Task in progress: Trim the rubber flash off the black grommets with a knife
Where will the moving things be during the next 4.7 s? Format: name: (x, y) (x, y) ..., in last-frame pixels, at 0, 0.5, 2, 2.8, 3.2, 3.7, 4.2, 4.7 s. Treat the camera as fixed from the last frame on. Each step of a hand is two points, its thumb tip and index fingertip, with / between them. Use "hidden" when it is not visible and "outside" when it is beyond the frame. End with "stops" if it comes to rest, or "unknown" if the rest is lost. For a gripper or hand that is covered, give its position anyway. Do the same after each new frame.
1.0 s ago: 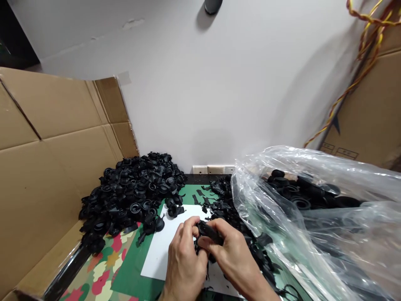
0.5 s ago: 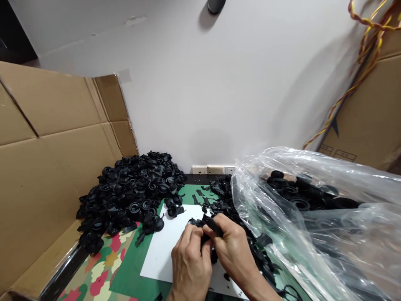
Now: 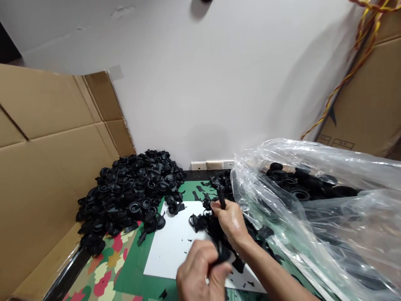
black ribbed rubber grommet: (221, 253) (198, 233) (197, 228) (197, 233) (198, 237) (197, 232) (206, 239) (197, 229)
black-handled trimming knife: (221, 199) (230, 218) (233, 213) (212, 238) (203, 252) (234, 223) (221, 246) (218, 254)
left hand: (212, 247)/(212, 252) (202, 238)/(200, 240) (195, 222)/(194, 221) (198, 227)/(192, 224) (204, 234)/(196, 233) (195, 232)/(191, 223) (207, 230)/(208, 227) (197, 218)/(199, 221)
right hand: (209, 205)/(210, 212) (217, 218)/(213, 220) (219, 213)/(220, 222) (216, 237)/(206, 238) (215, 243)/(208, 246) (223, 219)/(233, 234) (218, 242)/(219, 254) (215, 269)/(213, 283)

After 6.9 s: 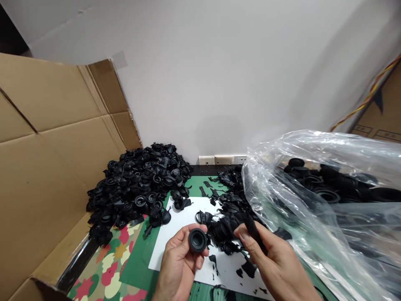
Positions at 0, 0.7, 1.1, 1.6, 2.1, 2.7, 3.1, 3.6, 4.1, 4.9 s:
black ribbed rubber grommet: (197, 241) (201, 243) (207, 244) (210, 249) (212, 247) (207, 249) (215, 251) (215, 250) (214, 256) (214, 257)
black-handled trimming knife: (254, 234) (235, 239) (233, 242) (234, 245) (241, 242) (277, 250) (245, 244) (246, 246) (284, 251) (274, 255)
left hand: (197, 231)/(200, 227) (197, 230)/(203, 228) (218, 257)/(210, 231) (220, 261)/(217, 238) (218, 252)/(212, 238) (214, 250)/(213, 248) (222, 252)/(223, 252) (222, 249)/(219, 249) (219, 254)/(220, 258) (218, 255)/(223, 261)
right hand: (238, 229)/(237, 243) (219, 239)/(223, 254) (212, 243)/(216, 255) (214, 250)/(220, 262) (222, 244)/(226, 256) (261, 242)/(244, 241) (228, 243)/(233, 262) (224, 241)/(236, 263) (257, 250)/(253, 245) (242, 254)/(236, 250)

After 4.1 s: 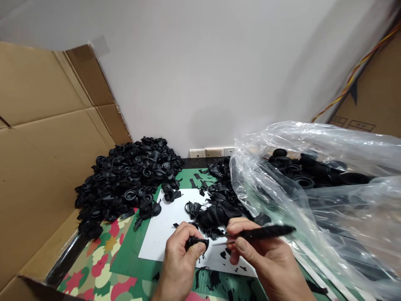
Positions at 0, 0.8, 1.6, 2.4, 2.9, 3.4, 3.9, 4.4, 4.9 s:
black-handled trimming knife: (258, 234) (250, 238) (238, 232) (228, 237) (226, 239) (257, 242) (254, 253) (252, 262) (273, 232)
left hand: (203, 242)/(204, 245) (203, 242)/(206, 247) (204, 243)/(203, 243) (206, 247)/(203, 236) (200, 242)/(203, 245) (198, 243)/(205, 245) stops
right hand: (234, 234)/(232, 231) (222, 240)/(217, 236) (220, 231)/(222, 242) (209, 238)/(214, 253) (211, 238)/(214, 253) (228, 242)/(223, 239) (224, 248)/(219, 245) (220, 251)/(216, 253) (243, 228)/(239, 224)

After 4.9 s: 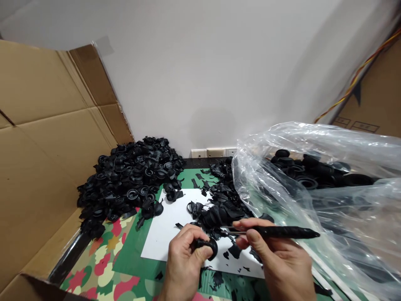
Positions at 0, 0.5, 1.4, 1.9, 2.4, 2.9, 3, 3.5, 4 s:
black-handled trimming knife: (277, 232) (258, 242) (257, 235) (256, 240) (253, 241) (248, 236) (251, 236) (254, 242) (250, 247)
left hand: (208, 247)/(210, 246) (209, 246)/(213, 249) (208, 243)/(209, 238) (209, 246)/(213, 240) (204, 245)/(214, 241) (206, 245)/(207, 238) (206, 245)/(207, 237) (204, 242)/(211, 241) (201, 244)/(213, 242)
right hand: (246, 227)/(242, 224) (230, 242)/(226, 240) (239, 234)/(234, 237) (229, 241)/(224, 236) (226, 241)/(222, 238) (233, 238)/(228, 244) (235, 234)/(230, 238) (227, 242)/(223, 238) (222, 244)/(217, 244)

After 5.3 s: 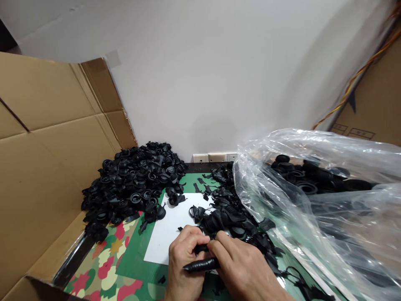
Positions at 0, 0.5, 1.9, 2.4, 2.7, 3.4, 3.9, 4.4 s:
black ribbed rubber grommet: (202, 248) (204, 247) (200, 244) (201, 246) (202, 244) (197, 233) (211, 232) (210, 239)
black-handled trimming knife: (202, 266) (241, 236) (223, 250) (208, 261) (208, 261) (238, 243) (242, 237) (237, 239)
left hand: (201, 250)/(217, 247) (209, 250)/(211, 246) (210, 244)/(212, 243) (200, 246)/(214, 246) (204, 243)/(212, 245) (204, 230)/(201, 227) (210, 233)/(205, 227) (222, 248)/(216, 230)
right hand: (219, 251)/(210, 258) (226, 235)/(228, 246) (218, 247)/(206, 251) (221, 247)/(212, 255) (219, 240)/(215, 250) (222, 242)/(218, 235) (217, 234)/(220, 242) (215, 237)/(217, 250)

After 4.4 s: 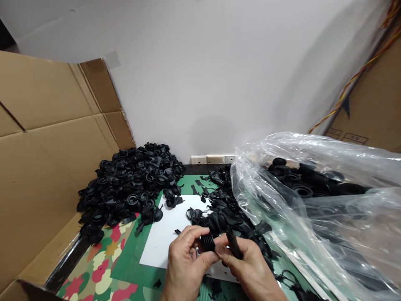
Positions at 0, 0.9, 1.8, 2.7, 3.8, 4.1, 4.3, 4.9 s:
black-handled trimming knife: (233, 243) (237, 236) (235, 237) (234, 236) (231, 235) stops
left hand: (218, 252)/(212, 234) (209, 248)/(205, 232) (208, 252)/(205, 234) (206, 252)/(203, 234) (204, 248)/(202, 236) (203, 248)/(202, 237) (203, 247)/(202, 237) (204, 242)/(202, 231)
right hand: (212, 241)/(213, 254) (216, 236)/(221, 253) (215, 238)/(220, 254) (214, 238)/(219, 255) (212, 236)/(220, 251) stops

